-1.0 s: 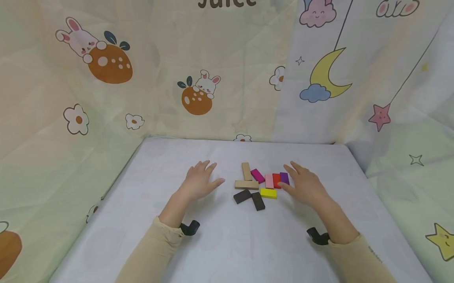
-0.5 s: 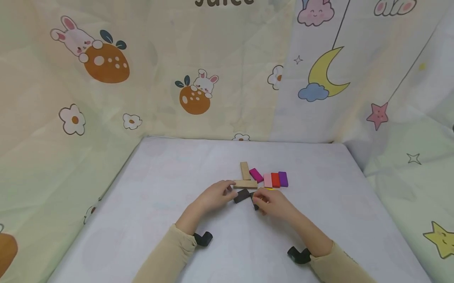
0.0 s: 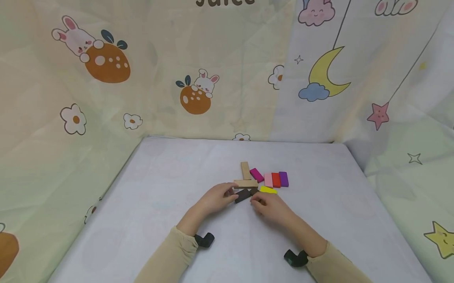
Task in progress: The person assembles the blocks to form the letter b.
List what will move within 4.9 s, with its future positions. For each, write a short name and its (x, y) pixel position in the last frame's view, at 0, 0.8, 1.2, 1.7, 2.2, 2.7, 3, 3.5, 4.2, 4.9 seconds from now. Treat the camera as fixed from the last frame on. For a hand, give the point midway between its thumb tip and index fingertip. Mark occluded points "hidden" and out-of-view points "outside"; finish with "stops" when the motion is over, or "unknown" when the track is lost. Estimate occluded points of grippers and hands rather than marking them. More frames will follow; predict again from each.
dark brown block: (254, 192) (255, 189) (255, 189) (259, 193) (256, 196) (255, 197) (254, 196) (248, 196) (241, 180) (238, 186)
left hand: (240, 193) (242, 200) (241, 201) (238, 205) stops
right hand: (252, 205) (251, 201) (251, 201) (263, 199) (258, 202) (256, 199) (256, 199) (251, 199) (243, 183) (241, 187)

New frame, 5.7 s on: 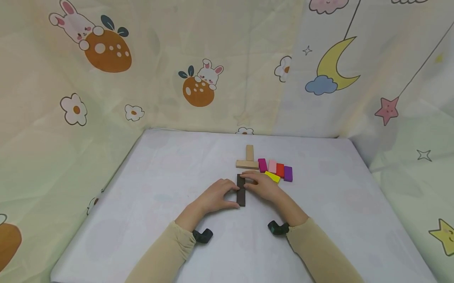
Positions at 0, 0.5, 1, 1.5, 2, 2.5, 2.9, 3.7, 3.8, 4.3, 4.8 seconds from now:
right hand: (243, 182) (249, 173) (254, 172) (254, 172) (254, 168) (253, 165) (250, 164) (245, 164) (245, 164) (245, 164) (261, 158)

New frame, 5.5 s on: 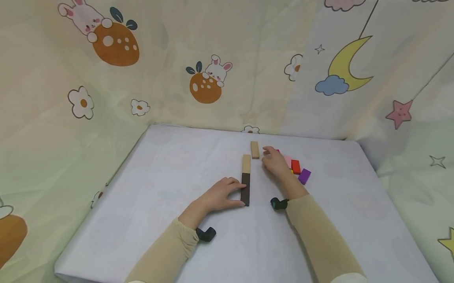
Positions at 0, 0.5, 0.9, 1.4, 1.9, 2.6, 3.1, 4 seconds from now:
natural wood block: (255, 149) (254, 149) (253, 150) (254, 146) (246, 146) stops
right hand: (264, 153) (260, 149) (257, 148) (257, 147) (249, 146) (250, 147) (250, 147) (292, 176)

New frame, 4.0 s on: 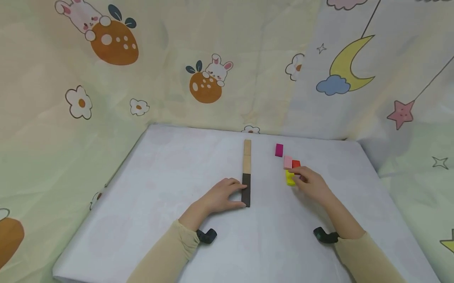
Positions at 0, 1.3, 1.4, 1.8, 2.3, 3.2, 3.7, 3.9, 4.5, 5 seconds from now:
yellow block: (289, 178) (288, 180) (287, 180) (279, 174) (270, 164) (261, 161) stops
right hand: (293, 176) (292, 183) (291, 183) (284, 177) (274, 166) (265, 162) (263, 161) (263, 161) (265, 162) (283, 165)

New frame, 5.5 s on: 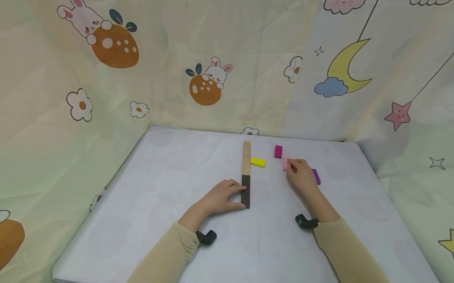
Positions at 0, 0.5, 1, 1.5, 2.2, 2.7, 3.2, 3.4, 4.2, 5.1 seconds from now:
light pink block: (286, 164) (284, 166) (283, 166) (276, 167) stops
right hand: (291, 164) (287, 167) (287, 168) (281, 168) (278, 168) (277, 168) (277, 168) (277, 168) (286, 157) (286, 157)

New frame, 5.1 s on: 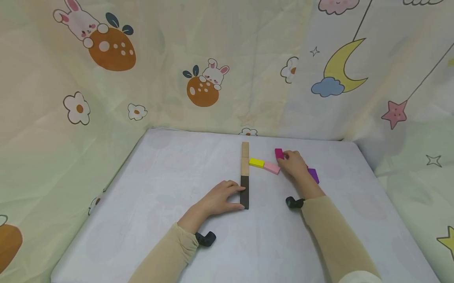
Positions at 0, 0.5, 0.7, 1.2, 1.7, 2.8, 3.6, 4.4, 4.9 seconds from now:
magenta block: (279, 155) (280, 155) (280, 155) (283, 159) (288, 170) (288, 171) (283, 180) stops
right hand: (284, 157) (286, 156) (285, 157) (288, 161) (291, 173) (290, 170) (284, 181) (281, 179) (280, 179)

